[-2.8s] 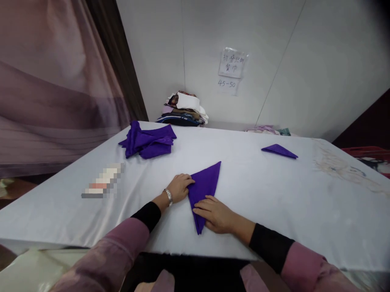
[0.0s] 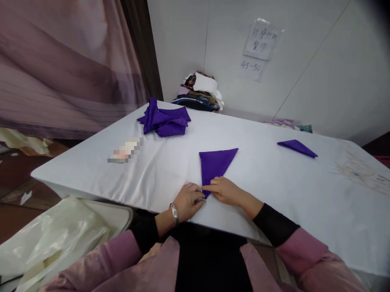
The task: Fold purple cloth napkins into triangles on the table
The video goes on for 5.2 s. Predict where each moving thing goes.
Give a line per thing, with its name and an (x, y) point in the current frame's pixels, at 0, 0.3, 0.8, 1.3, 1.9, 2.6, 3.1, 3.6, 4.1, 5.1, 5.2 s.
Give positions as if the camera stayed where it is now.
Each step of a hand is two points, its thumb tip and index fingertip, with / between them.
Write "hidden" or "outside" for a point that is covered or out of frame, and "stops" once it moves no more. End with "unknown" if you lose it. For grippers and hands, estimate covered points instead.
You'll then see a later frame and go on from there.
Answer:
purple cloth napkin: (215, 164) (215, 164) (214, 164) (214, 164) (214, 164) (214, 165) (214, 165) (210, 185) (214, 174) stops
left hand: (205, 201)/(207, 199) (203, 200)/(205, 199) (206, 200)/(205, 197) (202, 200)/(200, 198) (203, 198)/(204, 199) (198, 193)/(205, 192) (204, 193)/(207, 196) (212, 181)/(215, 181) (211, 170)/(210, 164) (201, 176)/(203, 163) (201, 177)/(203, 163)
right hand: (212, 191)/(202, 190) (210, 192)/(207, 194) (207, 190)/(206, 194) (205, 191)/(204, 193) (209, 181)/(205, 181) (206, 195)/(203, 193) (207, 200)/(205, 195) (217, 209)/(213, 207) (221, 160)/(221, 161) (218, 157)/(216, 156) (217, 158)/(216, 155)

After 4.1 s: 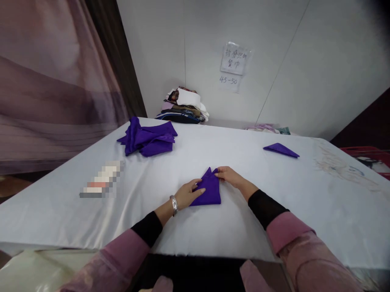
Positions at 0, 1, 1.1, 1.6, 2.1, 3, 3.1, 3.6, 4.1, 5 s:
purple cloth napkin: (208, 191) (206, 190) (206, 190) (204, 191) (201, 191) (195, 188) (195, 188) (202, 190) (207, 192) (208, 192)
left hand: (204, 188)/(203, 181) (195, 195)/(196, 180) (195, 196)/(196, 181) (186, 200)/(190, 187) (180, 185)/(187, 176) (221, 205)/(220, 185) (219, 204)/(219, 184) (177, 183)/(180, 179) (181, 187)/(182, 189) (212, 200)/(208, 183)
right hand: (214, 175)/(214, 176) (210, 171)/(208, 169) (210, 172)/(208, 169) (209, 172)/(208, 170) (221, 180)/(219, 178) (207, 196)/(202, 182) (207, 195)/(204, 180) unknown

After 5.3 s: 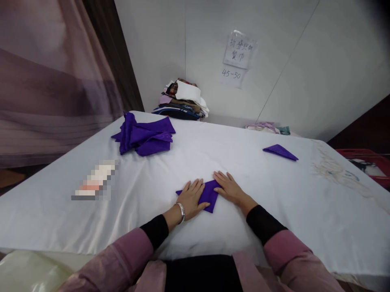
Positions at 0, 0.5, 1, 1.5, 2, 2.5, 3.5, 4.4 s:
left hand: (209, 204)/(206, 185) (207, 193)/(200, 179) (193, 199)/(183, 183) (219, 200)/(212, 182) (218, 200)/(211, 181) (219, 200)/(211, 181) (185, 199)/(173, 186) (180, 182)/(174, 172)

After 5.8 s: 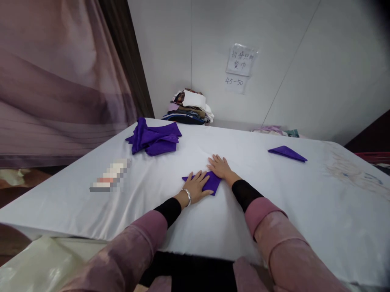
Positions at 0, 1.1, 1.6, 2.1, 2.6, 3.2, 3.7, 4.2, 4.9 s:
purple cloth napkin: (208, 181) (208, 173) stops
left hand: (212, 191)/(210, 177) (206, 167)/(203, 160) (206, 167)/(203, 160) (203, 166)/(199, 160) (183, 166)/(180, 161) (205, 166)/(202, 160) (205, 170)/(203, 160) stops
right hand: (208, 166)/(209, 159) (205, 152)/(209, 145) (201, 161)/(204, 154) unknown

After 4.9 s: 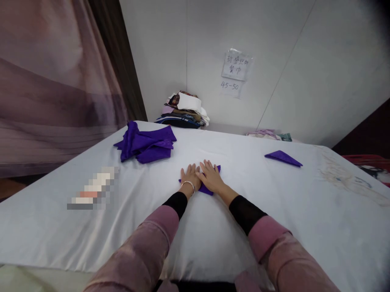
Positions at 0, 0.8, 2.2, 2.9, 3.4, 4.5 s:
left hand: (200, 177)/(200, 167) (201, 174)/(199, 167) (191, 179)/(194, 179) (200, 183)/(202, 174) (199, 186)/(204, 176) (172, 189)/(173, 179)
right hand: (197, 174)/(200, 163) (206, 169)/(208, 161) (218, 175)/(214, 178) (209, 189)/(207, 184) (189, 174)/(191, 167) (196, 180)/(203, 170)

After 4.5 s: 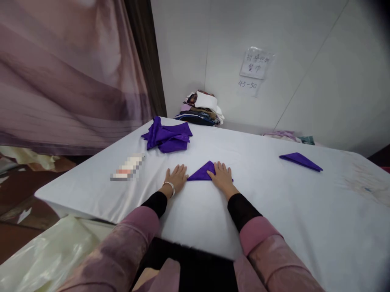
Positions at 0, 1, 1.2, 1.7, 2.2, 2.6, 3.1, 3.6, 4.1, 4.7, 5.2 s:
left hand: (187, 176)/(187, 168) (187, 179)/(190, 180) (186, 181)/(190, 179) (196, 178)/(197, 177) (189, 179)/(195, 179) (204, 171)/(207, 166) (218, 175)/(214, 166) (218, 175)/(214, 165) (216, 176)/(218, 164) (208, 175)/(208, 165) (195, 176)/(192, 169)

